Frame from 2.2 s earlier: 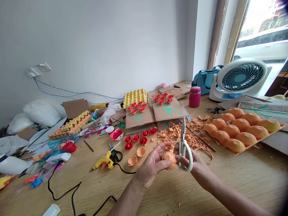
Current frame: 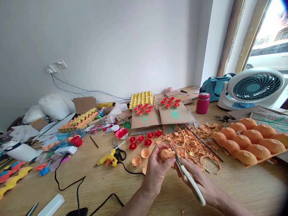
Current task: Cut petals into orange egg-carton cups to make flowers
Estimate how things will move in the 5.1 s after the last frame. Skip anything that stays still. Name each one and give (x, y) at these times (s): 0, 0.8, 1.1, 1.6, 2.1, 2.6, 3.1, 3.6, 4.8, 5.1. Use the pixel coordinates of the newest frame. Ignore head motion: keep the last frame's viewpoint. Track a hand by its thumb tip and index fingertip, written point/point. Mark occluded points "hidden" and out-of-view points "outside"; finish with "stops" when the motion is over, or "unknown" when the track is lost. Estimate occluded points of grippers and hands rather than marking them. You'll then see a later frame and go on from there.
white-handled scissors: (184, 170) (184, 169) (184, 168) (182, 167) (183, 168) (191, 154) (191, 152) (184, 165) (178, 162) (178, 162)
orange egg-carton cup: (167, 154) (166, 153) (165, 152) (163, 150) (164, 150) (174, 160) (172, 159) (168, 157) (160, 150) (159, 150)
left hand: (175, 157)/(169, 150) (175, 158)/(167, 147) (173, 157)/(165, 144) (171, 155)/(164, 143) (171, 154)/(164, 143) (183, 166)/(174, 156) (176, 158)/(173, 151) (167, 154)/(171, 147) (165, 148)/(165, 149) (166, 150)/(166, 151)
right hand: (180, 176)/(178, 176) (179, 175)/(181, 179) (178, 175)/(181, 178) (177, 173)/(182, 179) (180, 175)/(180, 178) (181, 164)/(181, 157) (182, 161)/(183, 158) (184, 165)/(180, 180) (178, 168)/(182, 169) (178, 169)/(182, 168)

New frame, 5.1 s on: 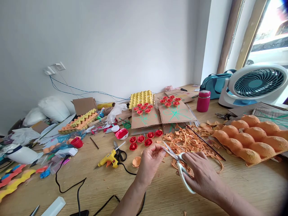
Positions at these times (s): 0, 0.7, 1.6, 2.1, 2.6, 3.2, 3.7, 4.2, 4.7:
white-handled scissors: (179, 162) (180, 164) (182, 167) (181, 167) (181, 169) (188, 158) (188, 155) (192, 151) (194, 153)
orange egg-carton cup: (160, 151) (160, 154) (160, 157) (162, 157) (162, 158) (166, 163) (173, 170) (175, 165) (174, 156)
left hand: (167, 150)/(167, 151) (173, 154)/(173, 154) (173, 157)/(173, 158) (173, 159)/(173, 161) (171, 160)/(166, 156) (174, 163)/(167, 152) (184, 185)/(179, 156) (181, 178)/(182, 157) (181, 165)/(174, 149)
right hand: (179, 169)/(183, 168) (179, 174)/(183, 169) (182, 179)/(188, 179) (181, 179)/(185, 175) (181, 180)/(188, 179) (181, 166)/(181, 164) (182, 169)/(181, 164) (184, 163)/(183, 159) (183, 163)/(186, 163)

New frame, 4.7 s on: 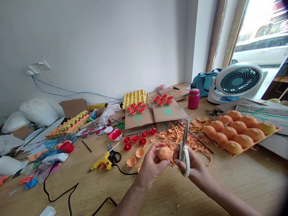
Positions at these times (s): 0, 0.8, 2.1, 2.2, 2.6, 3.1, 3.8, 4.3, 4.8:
white-handled scissors: (184, 149) (174, 163) (176, 166) stops
orange egg-carton cup: (166, 154) (157, 148) (160, 154) (161, 154) (162, 155) (162, 155) (160, 153) (158, 151) (157, 149)
left hand: (173, 161)/(166, 147) (163, 153)/(158, 141) (168, 156)/(161, 149) (169, 157)/(161, 149) (170, 158)/(163, 150) (170, 158)/(162, 151) (168, 157)/(161, 147) (165, 156)/(159, 145) (162, 154)/(156, 142)
right hand: (174, 160)/(177, 159) (170, 170)/(169, 169) (173, 175)/(170, 169) (173, 176)/(169, 169) (174, 176)/(170, 170) (175, 176)/(172, 174) (175, 175)/(176, 176) stops

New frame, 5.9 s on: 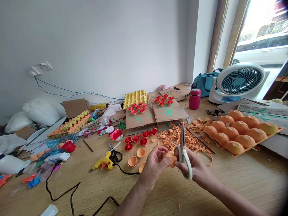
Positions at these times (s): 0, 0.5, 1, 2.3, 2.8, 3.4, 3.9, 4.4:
white-handled scissors: (183, 152) (178, 163) (178, 160) (173, 156) (173, 156) (173, 158) (174, 160) (174, 162)
orange egg-carton cup: (170, 159) (162, 152) (159, 150) (152, 147) (153, 148) (153, 150) (154, 152) (155, 153)
left hand: (172, 157)/(168, 152) (161, 153)/(163, 143) (162, 150)/(159, 150) (157, 145)/(157, 145) (161, 149)/(162, 148) (166, 151)/(167, 149) (166, 152)/(167, 151) (163, 153)/(166, 153)
right hand: (174, 165)/(176, 159) (178, 162)/(175, 177) (174, 164)/(180, 172) (173, 162)/(175, 161) (173, 163)/(175, 160) (173, 167)/(175, 163) (173, 169)/(177, 167) (173, 171)/(181, 171)

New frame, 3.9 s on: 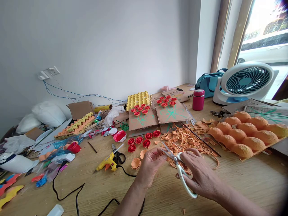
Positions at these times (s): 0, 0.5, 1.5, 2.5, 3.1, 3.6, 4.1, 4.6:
white-handled scissors: (178, 163) (178, 164) (178, 166) (186, 153) (187, 151) (189, 152) (180, 164) (179, 166)
orange egg-carton cup: (158, 154) (158, 155) (159, 158) (169, 165) (173, 160) (170, 155) (161, 149) (163, 152)
left hand: (170, 155)/(171, 154) (167, 156)/(170, 155) (167, 160)/(171, 159) (172, 164)/(168, 158) (179, 173)/(176, 153) (176, 160)/(169, 147) (165, 153)/(159, 143) (168, 155)/(161, 148)
right hand: (177, 172)/(182, 170) (177, 174)/(186, 175) (179, 176)/(183, 174) (178, 164)/(179, 161) (179, 162)/(178, 156) (179, 162)/(181, 160) (175, 169)/(180, 174) (175, 170)/(175, 174)

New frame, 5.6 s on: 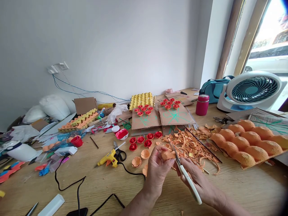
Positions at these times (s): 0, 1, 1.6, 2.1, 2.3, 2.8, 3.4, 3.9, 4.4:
white-handled scissors: (182, 169) (183, 169) (183, 170) (182, 169) (182, 167) (186, 162) (187, 157) (191, 154) (189, 154)
orange egg-carton cup: (167, 155) (167, 154) (165, 152) (164, 150) (164, 150) (163, 149) (167, 152) (174, 160) (173, 162)
left hand: (176, 158)/(167, 152) (175, 158)/(167, 151) (172, 155)/(165, 146) (169, 154)/(163, 145) (167, 153)/(163, 144) (165, 154)/(161, 144) (172, 157)/(166, 147) (177, 160)/(172, 159) (177, 160)/(176, 159)
right hand: (178, 175)/(178, 176) (178, 175)/(178, 176) (179, 175)/(181, 180) (178, 174)/(184, 181) (177, 173)/(181, 179) (187, 163)/(180, 177) (187, 159)/(178, 165) (180, 164)/(180, 157) (180, 163)/(180, 159)

